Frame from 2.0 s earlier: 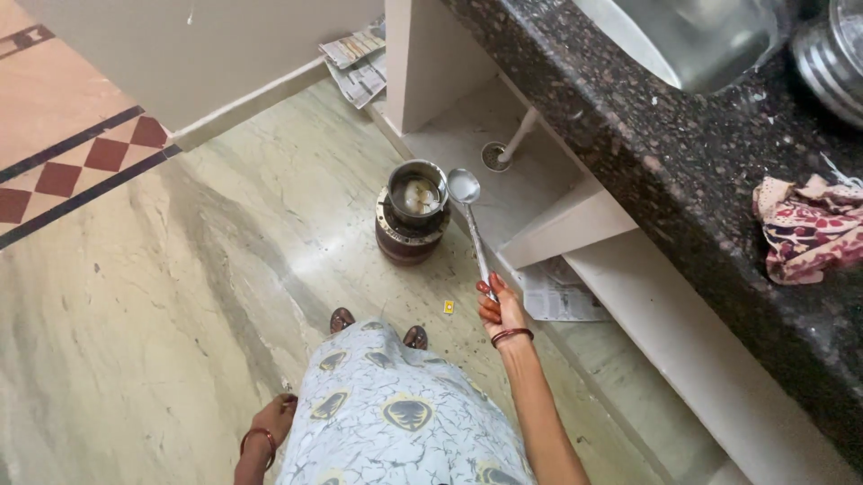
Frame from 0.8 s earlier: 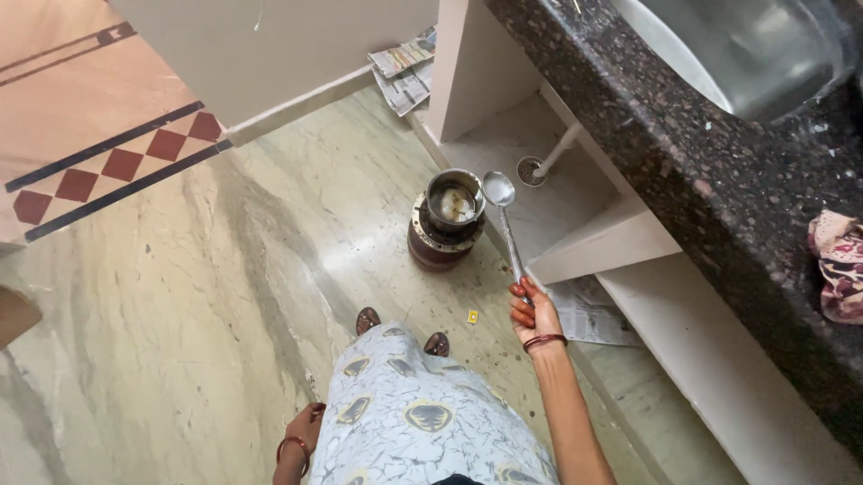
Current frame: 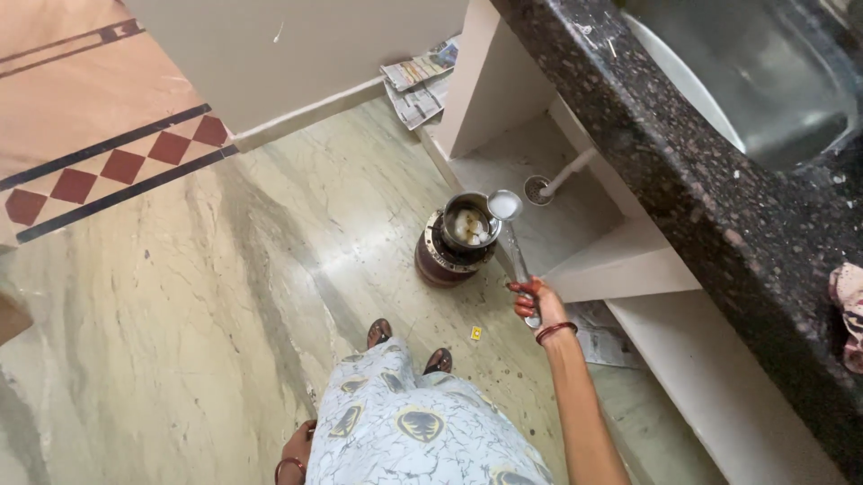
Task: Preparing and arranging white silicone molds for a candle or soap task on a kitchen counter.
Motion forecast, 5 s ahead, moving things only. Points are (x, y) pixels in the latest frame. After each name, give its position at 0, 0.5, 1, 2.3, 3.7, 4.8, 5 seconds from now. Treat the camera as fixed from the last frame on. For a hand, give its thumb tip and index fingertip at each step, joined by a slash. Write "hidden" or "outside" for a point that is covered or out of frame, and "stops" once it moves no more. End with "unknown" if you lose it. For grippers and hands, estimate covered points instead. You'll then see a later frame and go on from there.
long-handled steel ladle: (516, 252) (499, 250) (508, 251) (522, 273) (525, 267) (515, 268) (516, 268)
left hand: (329, 428)/(321, 417) (324, 424)/(318, 413) (314, 411)/(313, 408) (320, 393)/(318, 390) (417, 310)/(417, 305) (500, 311)/(501, 312) (500, 312)/(499, 314)
right hand: (525, 285)/(526, 281) (515, 293)/(516, 275) (515, 296)/(518, 276) (517, 305)/(515, 302) (526, 300)/(520, 297) (514, 300)/(503, 289) (514, 301)/(502, 287)

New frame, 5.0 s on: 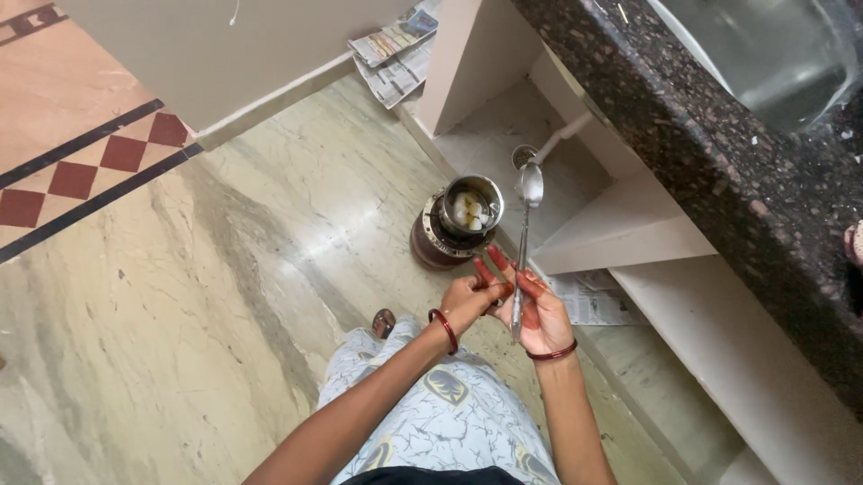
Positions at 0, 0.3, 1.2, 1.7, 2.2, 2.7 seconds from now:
long-handled steel ladle: (525, 242) (523, 245) (525, 245) (506, 230) (501, 225) (513, 229)
left hand: (506, 287)/(505, 289) (501, 291)/(505, 288) (480, 294)/(475, 272) (460, 278)/(455, 253) (455, 277)/(452, 248) (464, 259)/(455, 236)
right hand: (525, 275)/(513, 263) (526, 278)/(516, 271) (511, 283)/(505, 273) (496, 288)/(498, 280) (494, 285)/(496, 278) (505, 284)/(506, 275)

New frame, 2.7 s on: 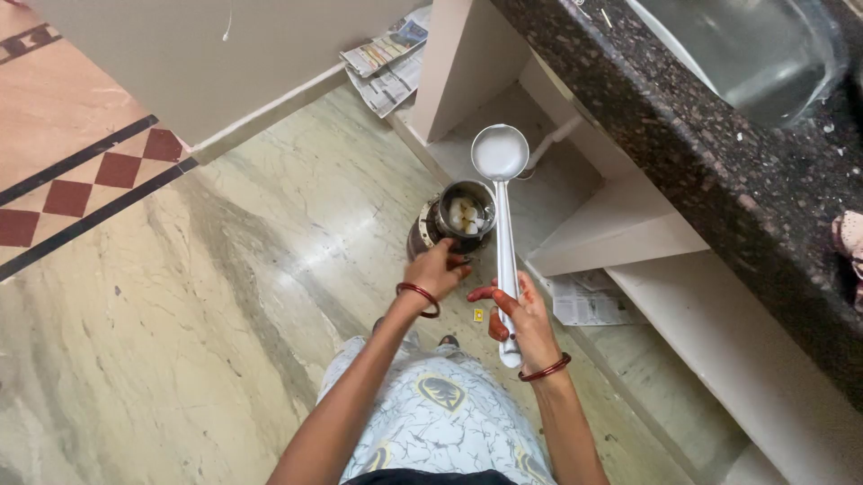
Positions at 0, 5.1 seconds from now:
long-handled steel ladle: (504, 236) (458, 223)
right hand: (497, 291)/(498, 282) (471, 246)/(469, 235)

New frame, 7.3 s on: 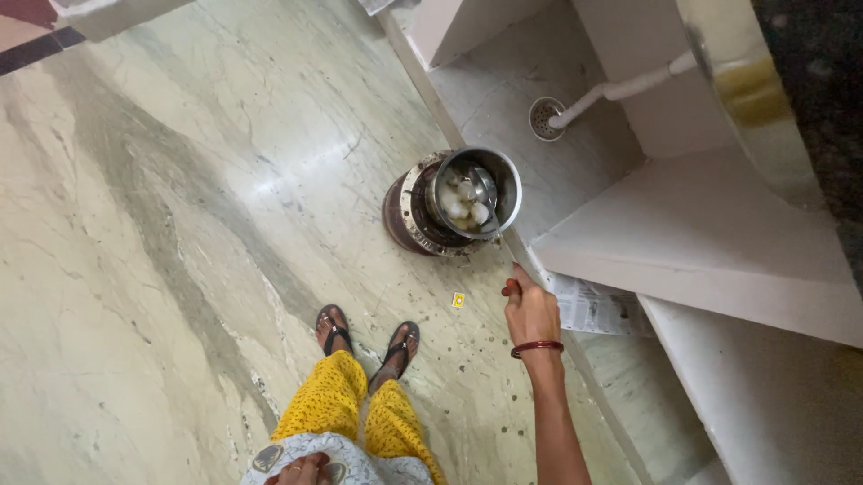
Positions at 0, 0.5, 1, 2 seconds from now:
long-handled steel ladle: (503, 236) (487, 225) (487, 227) (489, 244)
right hand: (513, 285)/(511, 265) (508, 267)/(504, 255) (514, 269)/(510, 259) (506, 274)/(501, 266)

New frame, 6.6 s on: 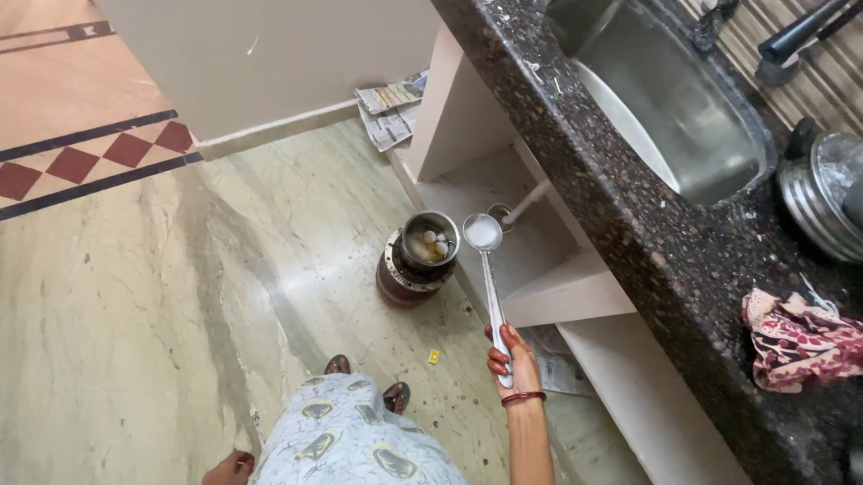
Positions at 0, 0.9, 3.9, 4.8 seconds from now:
long-handled steel ladle: (491, 290) (442, 288) (441, 299) (434, 296)
right hand: (506, 329)/(498, 322) (445, 304)/(442, 310) (446, 330)/(447, 328) (438, 334)/(445, 324)

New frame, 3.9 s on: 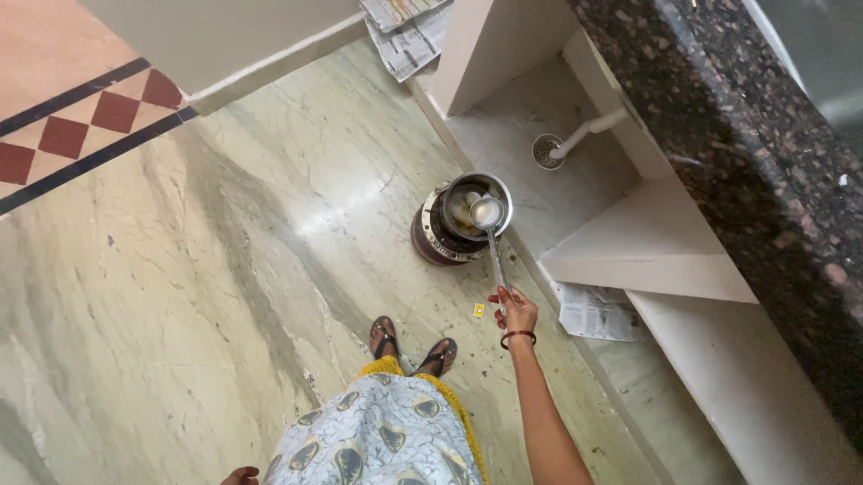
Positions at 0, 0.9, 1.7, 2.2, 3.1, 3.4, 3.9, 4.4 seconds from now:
long-handled steel ladle: (494, 252) (487, 252) (492, 256) (501, 252) (546, 249) (538, 237) (540, 222) (561, 246)
left hand: (259, 458)/(267, 459) (254, 472)/(258, 461) (256, 457)/(257, 446) (258, 444)/(259, 434) (290, 384)/(291, 379) (289, 386)/(290, 381) (294, 388)/(295, 384) (296, 380)/(296, 375)
right hand: (501, 287)/(500, 283) (494, 294)/(500, 283) (498, 303)/(504, 291) (502, 291)/(502, 287) (538, 295)/(546, 278) (535, 284)/(547, 265) (540, 283)/(547, 265) (561, 284)/(558, 281)

